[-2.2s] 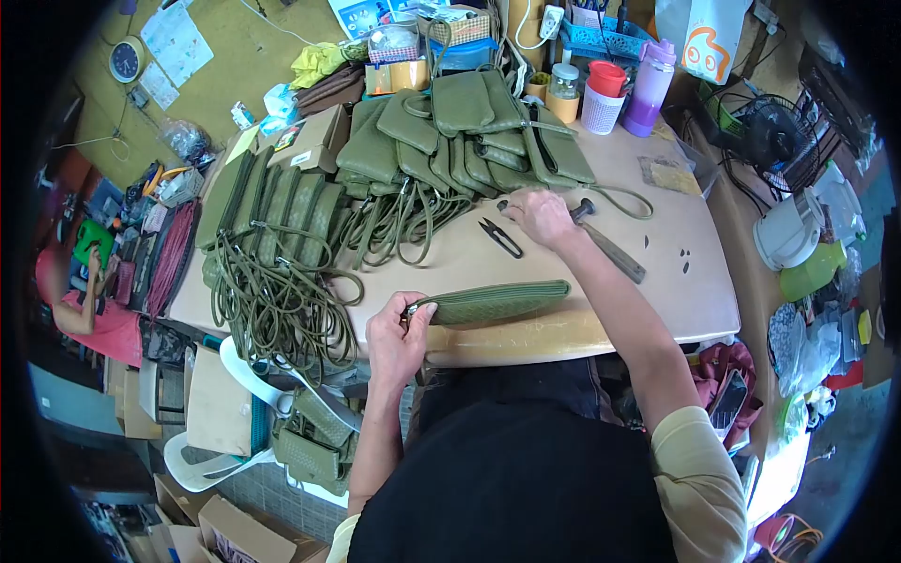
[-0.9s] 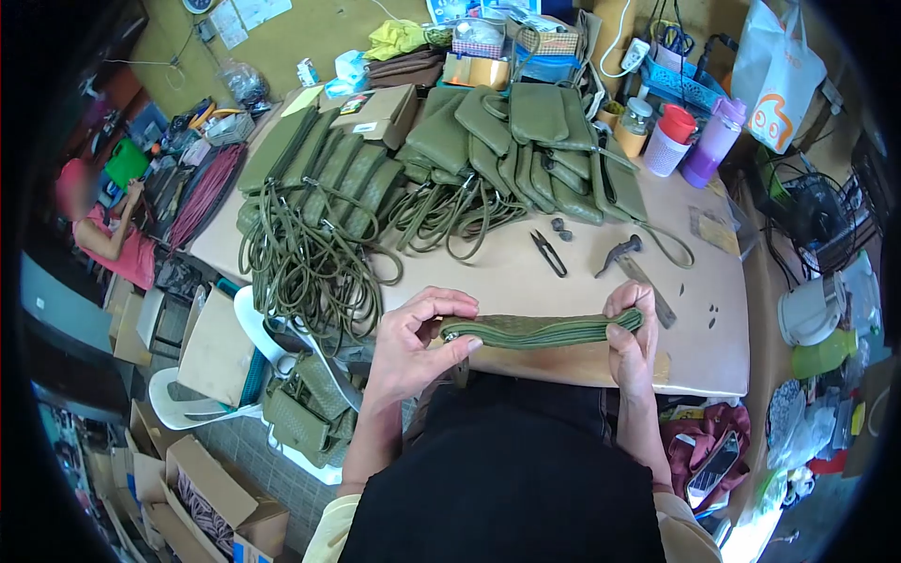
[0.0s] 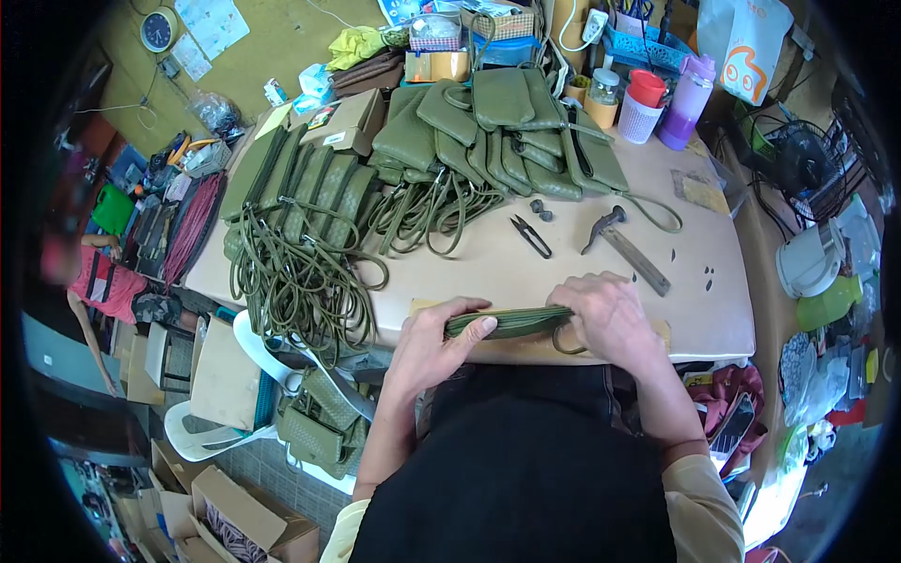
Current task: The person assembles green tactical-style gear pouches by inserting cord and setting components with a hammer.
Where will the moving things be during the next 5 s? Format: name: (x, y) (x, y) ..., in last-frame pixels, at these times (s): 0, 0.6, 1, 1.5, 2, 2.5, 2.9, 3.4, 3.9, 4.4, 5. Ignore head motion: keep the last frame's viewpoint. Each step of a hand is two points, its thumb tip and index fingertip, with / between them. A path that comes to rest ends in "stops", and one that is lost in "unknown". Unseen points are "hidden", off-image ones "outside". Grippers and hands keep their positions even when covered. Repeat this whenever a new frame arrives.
green woven zip pouch with wrist strap: (510, 322) (521, 326) (523, 335) (523, 332) (538, 334) (542, 298) (542, 300) (540, 314) (552, 299) stops
hammer with wooden handle: (626, 249) (626, 249) (626, 249) (626, 249) (626, 249) (626, 249) (626, 249) (626, 249) (621, 243) (625, 262) (621, 284)
left hand: (493, 322)/(474, 302) (497, 323)/(495, 318) (501, 329)/(499, 324) (489, 328)/(487, 323) (479, 334)/(476, 326) (481, 330)/(482, 309) (483, 303)/(478, 271) (478, 286)/(477, 284) (534, 317)/(533, 281) (572, 368)/(589, 324) (571, 363)/(592, 324)
right hand: (568, 318)/(562, 306) (553, 308)/(556, 307) (559, 312)/(560, 316) (572, 332)/(562, 309) (575, 345)/(566, 313) (573, 347)/(570, 315) (573, 308)/(581, 282) (585, 290)/(588, 298) (623, 253)/(633, 242) (625, 287)/(633, 268) (627, 308)/(635, 283)

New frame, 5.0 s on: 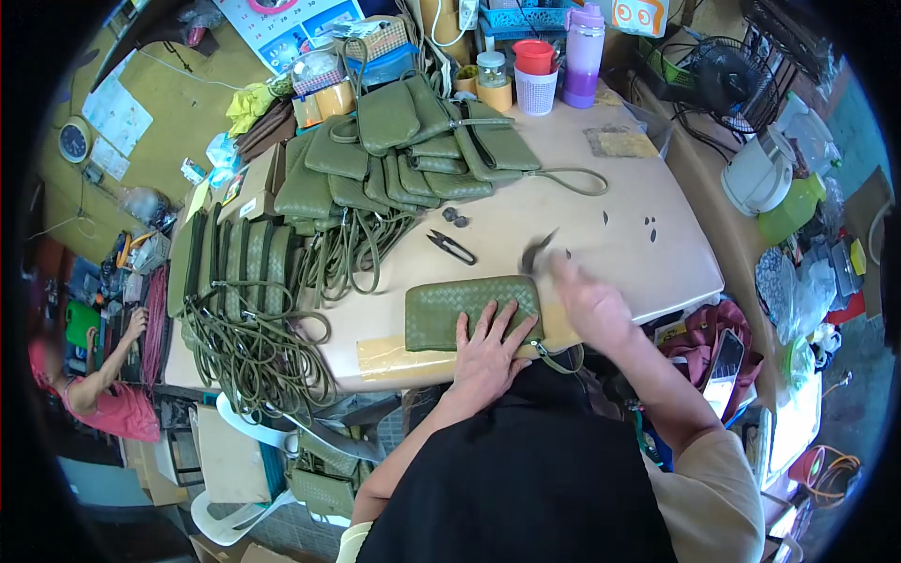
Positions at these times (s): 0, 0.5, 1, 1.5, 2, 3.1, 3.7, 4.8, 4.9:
green woven zip pouch with wrist strap: (470, 311) (468, 313) (457, 319) (464, 317) (396, 295) (212, 256) (255, 262) stops
green woven zip pouch with wrist strap: (389, 115) (389, 115) (389, 115) (389, 115) (389, 115) (389, 115) (389, 115) (464, 324) (463, 326)
hammer with wooden handle: (555, 266) (560, 262) (450, 282) (525, 223) (537, 226) stops
black thread snips: (452, 246) (452, 246) (452, 246) (452, 246) (452, 246) (452, 246) (442, 254) (521, 261) (499, 255)
left hand: (526, 360)/(533, 317) (527, 363)/(531, 317) (487, 374)/(478, 329) (424, 334)/(403, 330) (391, 346)/(369, 318) (292, 316)/(290, 314) (327, 158)/(312, 140) (440, 336)/(434, 312) (431, 306)/(419, 281)
right hand: (565, 289)/(566, 262) (563, 291)/(560, 254) (458, 298)/(435, 262) (519, 253)/(508, 213) (429, 311)/(419, 308) (544, 242)/(530, 215) (459, 268)/(453, 254) (503, 273)/(513, 263) (485, 273)/(499, 261)

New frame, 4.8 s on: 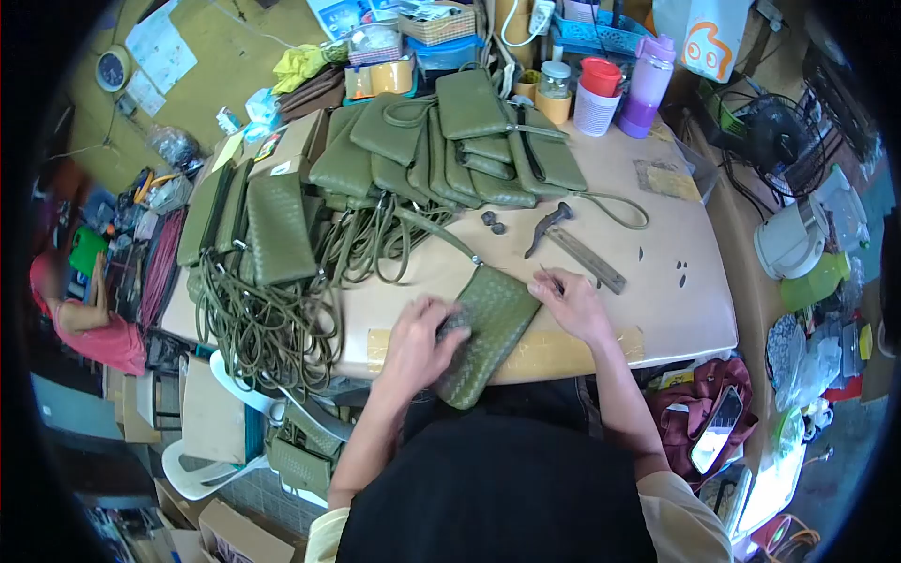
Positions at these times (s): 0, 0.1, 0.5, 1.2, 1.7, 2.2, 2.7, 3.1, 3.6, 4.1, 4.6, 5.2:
green woven zip pouch with wrist strap: (282, 228) (282, 228) (277, 227) (235, 203) (213, 211) stops
green woven zip pouch with wrist strap: (483, 332) (481, 334) (474, 336) (478, 334) (478, 334) (476, 337) (493, 335) (503, 272) (498, 289) (484, 291) (488, 290) (476, 307)
black thread snips: (553, 281) (532, 271) (526, 276) (529, 281) (531, 283) (538, 279) (550, 306) (530, 349) (516, 374) (506, 338) (498, 340) (511, 336)
left hand: (459, 342)/(458, 317) (455, 310)/(449, 282) (330, 276)/(284, 250) (221, 241)/(215, 240) (241, 236)/(212, 212) (255, 260)/(254, 248) (465, 324)/(430, 308) (465, 329)/(461, 286) (463, 323)/(458, 325) (452, 321)/(452, 334) (463, 329)/(464, 339) (453, 333)/(454, 342)
right hand: (534, 290)/(544, 281) (515, 286)/(531, 277) (512, 294)/(528, 288) (516, 294)/(528, 285) (516, 293)/(527, 285) (517, 292)/(524, 285) (528, 306)/(538, 292) (523, 319)/(529, 313) (515, 353)/(516, 345) (505, 352)/(509, 321) (502, 348)/(508, 327) (506, 344)/(515, 323)

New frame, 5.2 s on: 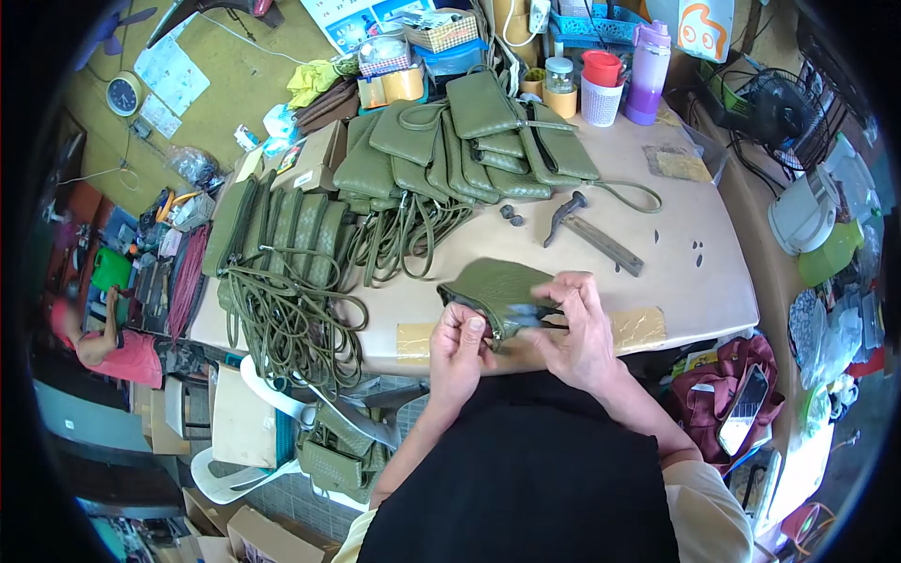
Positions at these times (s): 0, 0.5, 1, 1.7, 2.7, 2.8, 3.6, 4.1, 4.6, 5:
green woven zip pouch with wrist strap: (498, 293) (539, 349) (512, 330) (495, 287) (509, 301) (508, 301) (498, 280) (499, 301) (495, 304) (491, 305)
black thread snips: (532, 315) (559, 280) (550, 292) (546, 326) (533, 293) (527, 292) (534, 356) (521, 296) (521, 301) (511, 301)
left hand: (477, 316)/(479, 326) (458, 299)/(446, 273) (498, 313)/(460, 277) (470, 304)/(454, 271) (498, 311)/(491, 292) (503, 312)/(494, 295) (474, 287)/(469, 275) (500, 319)/(482, 270) (496, 311)/(490, 295) (465, 304)/(463, 307)
right hand: (529, 325)/(536, 303) (573, 284)/(550, 274) (552, 295)/(533, 283) (527, 302)/(529, 284) (528, 297)/(514, 264) (521, 300)/(504, 279) (499, 353)/(514, 334) (512, 298)/(504, 280) (510, 308)/(507, 294) (518, 316)/(519, 282)

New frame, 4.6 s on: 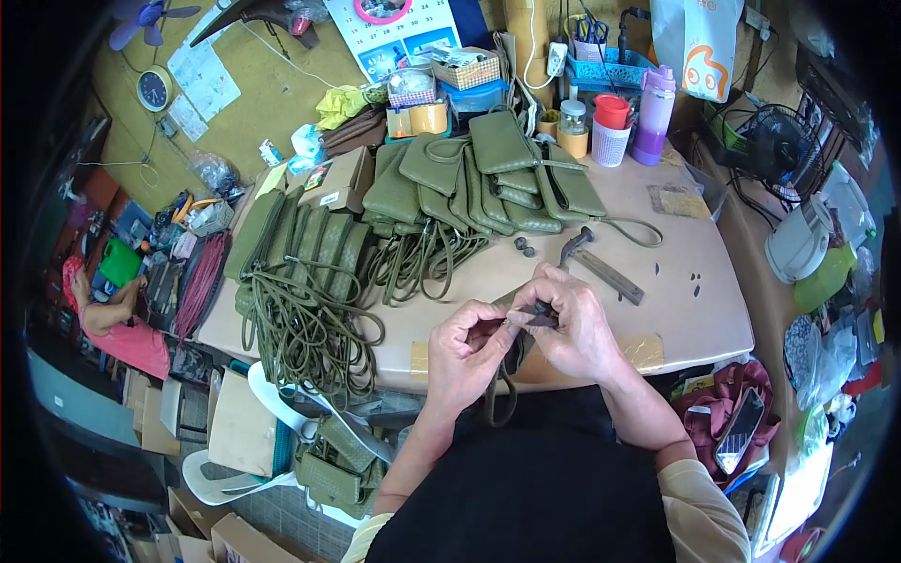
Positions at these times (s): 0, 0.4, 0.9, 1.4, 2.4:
green woven zip pouch with wrist strap: (512, 318) (508, 320) (521, 310) (511, 312) (501, 302)
black thread snips: (536, 315) (528, 314) (528, 322) (542, 316) (506, 327)
left hand: (513, 324)/(508, 311) (486, 317)/(483, 321) (495, 326)/(489, 328) (502, 330)/(489, 306) (475, 320)/(472, 332)
right hand: (526, 322)/(524, 308) (533, 328)/(536, 297) (527, 334)/(538, 311) (526, 332)/(536, 292) (513, 341)/(515, 315)

